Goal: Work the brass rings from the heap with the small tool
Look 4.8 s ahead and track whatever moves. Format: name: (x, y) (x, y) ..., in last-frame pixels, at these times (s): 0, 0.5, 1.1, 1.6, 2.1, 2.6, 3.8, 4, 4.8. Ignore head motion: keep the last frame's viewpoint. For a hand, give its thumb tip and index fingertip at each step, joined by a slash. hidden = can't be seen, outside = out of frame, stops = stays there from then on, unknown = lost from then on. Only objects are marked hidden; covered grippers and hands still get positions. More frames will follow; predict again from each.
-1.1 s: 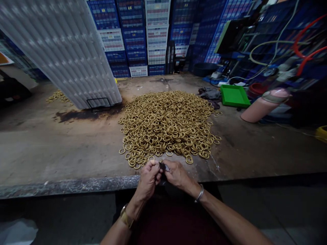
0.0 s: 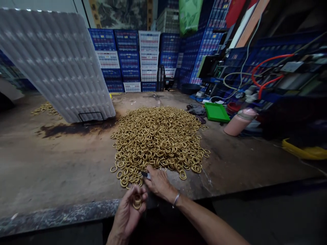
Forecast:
small grey tool with dark blade: (146, 176) (158, 181) (161, 175) (158, 188) (165, 172) (164, 173) (162, 176) (164, 178) (156, 176)
handful of brass rings: (137, 202) hidden hidden hidden (145, 203) (145, 199) hidden hidden hidden
left hand: (137, 186)/(139, 190) (149, 182)/(150, 185) (151, 184)/(152, 190) (151, 185)/(150, 193) (148, 185)/(149, 192) (146, 183)/(147, 188) (153, 184)/(155, 190) (152, 183)/(153, 189) (150, 186)/(150, 193)
right hand: (147, 178)/(147, 174) (153, 182)/(154, 183) (154, 179)/(155, 181) (157, 191)/(155, 196) (165, 175)/(163, 173) (166, 175)/(164, 174) (155, 180)/(156, 183) (157, 179)/(157, 183) (158, 180)/(154, 177)

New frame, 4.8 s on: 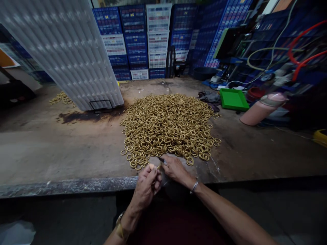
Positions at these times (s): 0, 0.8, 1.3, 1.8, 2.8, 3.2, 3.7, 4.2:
small grey tool with dark blade: (162, 161) (158, 155) (161, 157) (170, 158) (172, 160) (168, 169) (165, 168) (166, 155)
handful of brass rings: hidden (147, 178) hidden hidden hidden hidden hidden (155, 183)
brass ring: hidden hidden (159, 160) (160, 164) (164, 168) (163, 168) (162, 170) hidden
left hand: (157, 168)/(157, 174) (148, 165)/(149, 168) (151, 164)/(150, 167) (157, 166)/(158, 160) (164, 167)/(165, 174) (162, 165)/(163, 173) (161, 168)/(162, 176) (158, 169)/(159, 171)
right hand: (165, 164)/(161, 162) (160, 158)/(157, 155) (163, 160)/(160, 159) (163, 162)/(165, 164) (165, 163)/(166, 167) (168, 171)/(165, 173) (169, 170)/(166, 169) (166, 157)/(168, 156)

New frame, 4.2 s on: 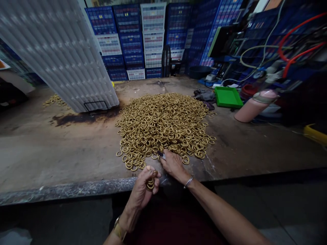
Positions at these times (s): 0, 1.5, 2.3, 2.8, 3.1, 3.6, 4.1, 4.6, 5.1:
small grey tool with dark blade: (162, 155) (164, 162) (160, 171) (159, 171) (158, 171) (159, 164) (157, 161) (165, 161) (164, 161)
handful of brass rings: (150, 184) hidden hidden hidden hidden (151, 185) (143, 181) (145, 174) (147, 175)
left hand: (153, 170)/(155, 172) (156, 168)/(157, 174) (154, 168)/(154, 173) (153, 168)/(153, 176) (153, 168)/(153, 175) (152, 172)/(153, 178) (142, 168)/(147, 173) (154, 167)/(155, 166) (156, 168)/(158, 172)
right hand: (162, 157)/(164, 156) (157, 164)/(158, 168) (161, 174)/(158, 174) (161, 172)/(157, 172) (161, 173)/(157, 173) (162, 167)/(159, 163) (161, 164)/(159, 162) (156, 166)/(161, 169) (157, 163)/(159, 167)

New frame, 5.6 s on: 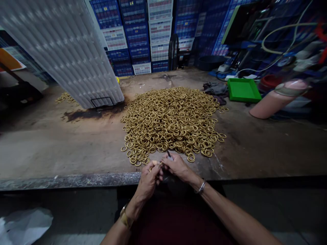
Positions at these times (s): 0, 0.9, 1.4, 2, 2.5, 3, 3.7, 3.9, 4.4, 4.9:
small grey tool with dark blade: (170, 157) (164, 161) (166, 148) (172, 155) (170, 162) (170, 158) (165, 169) (169, 157) (169, 154) (171, 157)
brass ring: hidden hidden hidden hidden (160, 164) (161, 166) (158, 167) (158, 167) (153, 172) hidden
left hand: (160, 164)/(162, 168) (160, 166)/(161, 173) (166, 193)/(161, 204) (172, 199)/(175, 196) (159, 165)/(161, 167) (160, 166)/(162, 171) (159, 168)/(160, 174) (158, 169)/(160, 173) (152, 164)/(154, 169) (162, 168)/(164, 162)
right hand: (162, 159)/(164, 163) (169, 165)/(165, 163) (166, 149)/(168, 148) (166, 155)/(167, 158) (161, 164)/(164, 168) (164, 160)/(164, 165) (167, 169)/(164, 169) (171, 158)/(169, 156) (170, 157)/(169, 152) (164, 164)/(166, 164)

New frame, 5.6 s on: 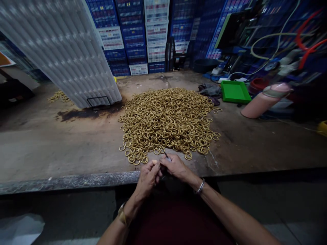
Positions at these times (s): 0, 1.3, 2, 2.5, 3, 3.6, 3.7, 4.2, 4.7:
small grey tool with dark blade: (168, 157) (163, 148) (169, 159) (168, 160) (167, 157) (164, 165) (162, 166) (164, 152) (159, 150)
brass ring: hidden hidden (161, 161) (159, 163) (158, 163) (157, 164) (156, 164) (155, 164) hidden
left hand: (161, 163)/(162, 170) (154, 164)/(155, 164) (155, 164)/(152, 164) (159, 162)/(159, 166) (159, 163)/(159, 169) (157, 162)/(158, 166) (157, 162)/(157, 168) (153, 163)/(155, 168) (151, 162)/(153, 165)
right hand: (161, 159)/(164, 165) (164, 150)/(165, 148) (164, 159)/(163, 160) (162, 160)/(163, 163) (161, 161)/(161, 163) (163, 166)/(161, 169) (164, 169)/(161, 170) (163, 153)/(163, 152) (162, 152)/(160, 151)

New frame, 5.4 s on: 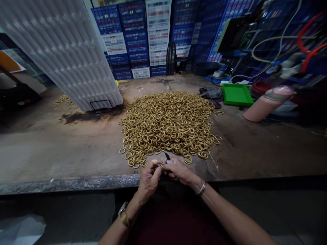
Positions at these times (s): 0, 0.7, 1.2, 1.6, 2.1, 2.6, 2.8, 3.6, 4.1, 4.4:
small grey tool with dark blade: (169, 159) (171, 160) (167, 168) (166, 158) (163, 148) (167, 151) (167, 154) (173, 155) (173, 154) (171, 156)
handful of brass rings: hidden hidden hidden hidden (152, 184) (150, 175) hidden hidden hidden hidden
left hand: (162, 167)/(163, 165) (164, 166)/(164, 173) (162, 165)/(163, 172) (165, 170)/(166, 175) (153, 169)/(156, 169) (152, 161)/(153, 165) (155, 159)/(156, 159) (162, 163)/(162, 165) stops
right hand: (162, 166)/(164, 165) (165, 163)/(167, 168) (167, 171)/(165, 173) (169, 161)/(165, 159) (165, 150)/(162, 147) (165, 151)/(163, 151) (163, 154)/(164, 159) (164, 156)/(165, 160) (165, 155)/(166, 160) (163, 158)/(163, 161)

